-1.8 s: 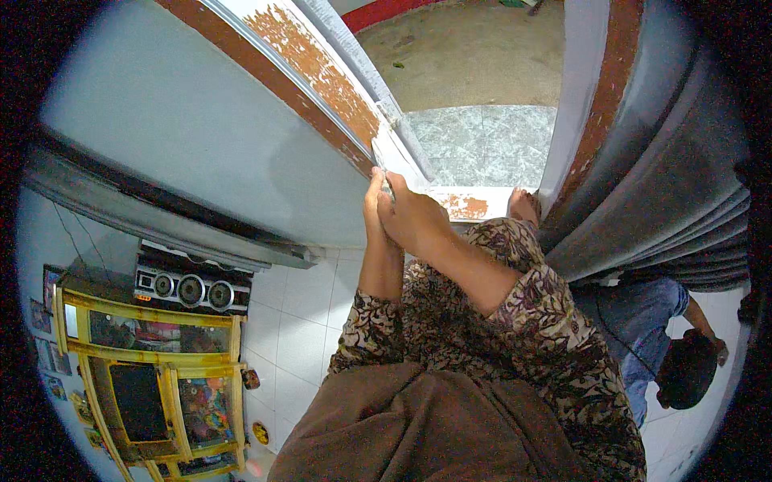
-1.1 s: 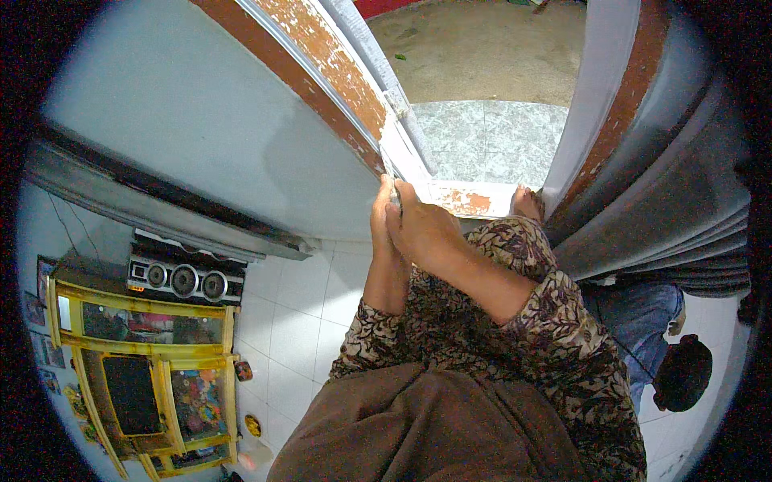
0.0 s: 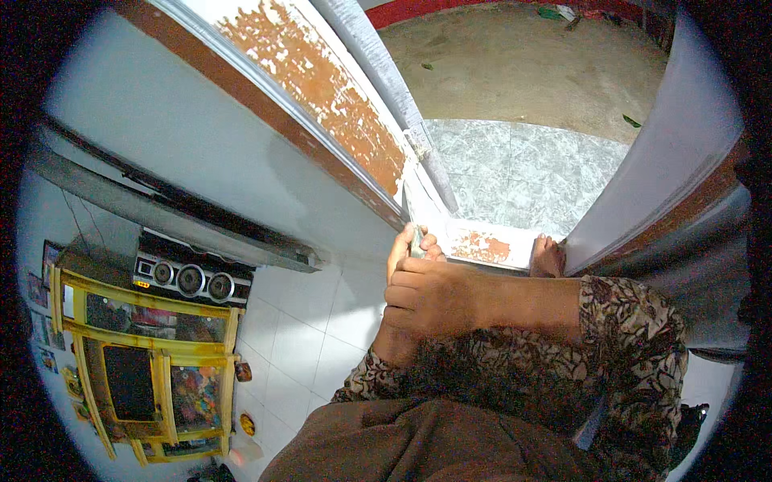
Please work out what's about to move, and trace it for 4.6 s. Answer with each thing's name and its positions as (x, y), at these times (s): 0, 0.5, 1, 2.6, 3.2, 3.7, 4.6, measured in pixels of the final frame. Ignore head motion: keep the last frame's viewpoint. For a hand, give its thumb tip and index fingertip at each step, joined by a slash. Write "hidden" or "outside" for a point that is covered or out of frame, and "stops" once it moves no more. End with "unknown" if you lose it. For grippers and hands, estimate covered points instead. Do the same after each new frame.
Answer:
left hand: (403, 229)/(417, 231) (398, 228)/(417, 233) (394, 232)/(414, 235) (396, 229)/(417, 231) (397, 219)/(416, 223) (398, 219)/(417, 222) (401, 211)/(412, 228)
right hand: (403, 320)/(400, 310) (401, 342)/(400, 335) (405, 346)/(401, 342) (411, 347)/(392, 344) (409, 328)/(400, 321) (404, 326)/(403, 322) (402, 325)/(399, 318)

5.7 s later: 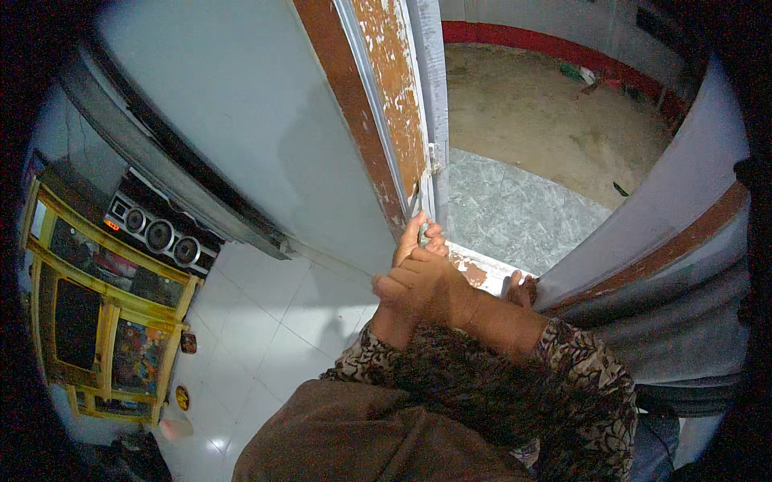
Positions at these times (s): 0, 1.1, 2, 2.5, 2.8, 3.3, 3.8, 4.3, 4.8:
metal scraper knife: (423, 223) (408, 227) (409, 225) (408, 231) (408, 230) (408, 218) (410, 212) (413, 219) (416, 212)
left hand: (415, 212)/(424, 228) (405, 213)/(409, 232) (404, 211)/(410, 227) (403, 218)/(411, 234) (405, 217)/(410, 233) (405, 204)/(406, 221) (401, 202)/(404, 222) (411, 203)/(417, 220) (406, 207)/(411, 222)
right hand: (390, 304)/(383, 290) (375, 307)/(372, 300) (373, 299)/(377, 296) (373, 309)/(378, 304) (372, 304)/(375, 300) (373, 294)/(379, 291) (371, 279)/(377, 277) stops

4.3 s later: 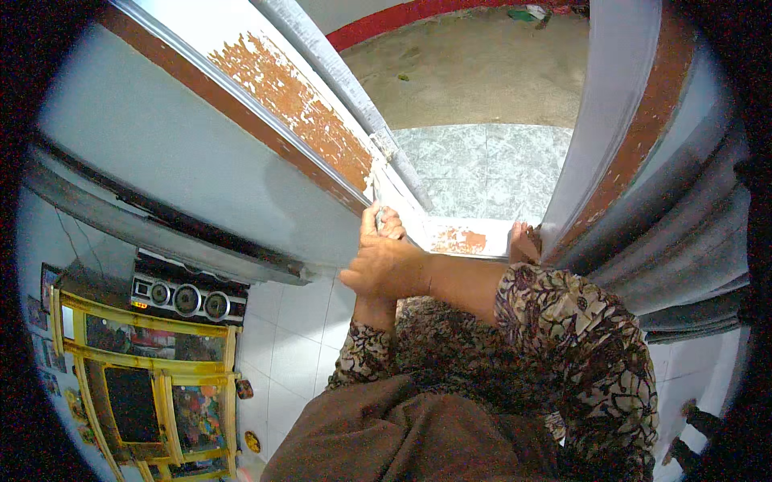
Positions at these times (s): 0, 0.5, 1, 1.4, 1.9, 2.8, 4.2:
left hand: (371, 196)/(381, 209) (371, 201)/(380, 213) (370, 201)/(379, 211) (364, 198)/(375, 211) (363, 209)/(371, 220) (361, 210)/(372, 226) (362, 207)/(374, 219)
right hand: (361, 271)/(367, 269) (360, 272)/(360, 268) (362, 282)/(362, 282) (356, 272)/(358, 268) (350, 272)/(355, 269) (360, 302)/(361, 297) (363, 294)/(363, 289)

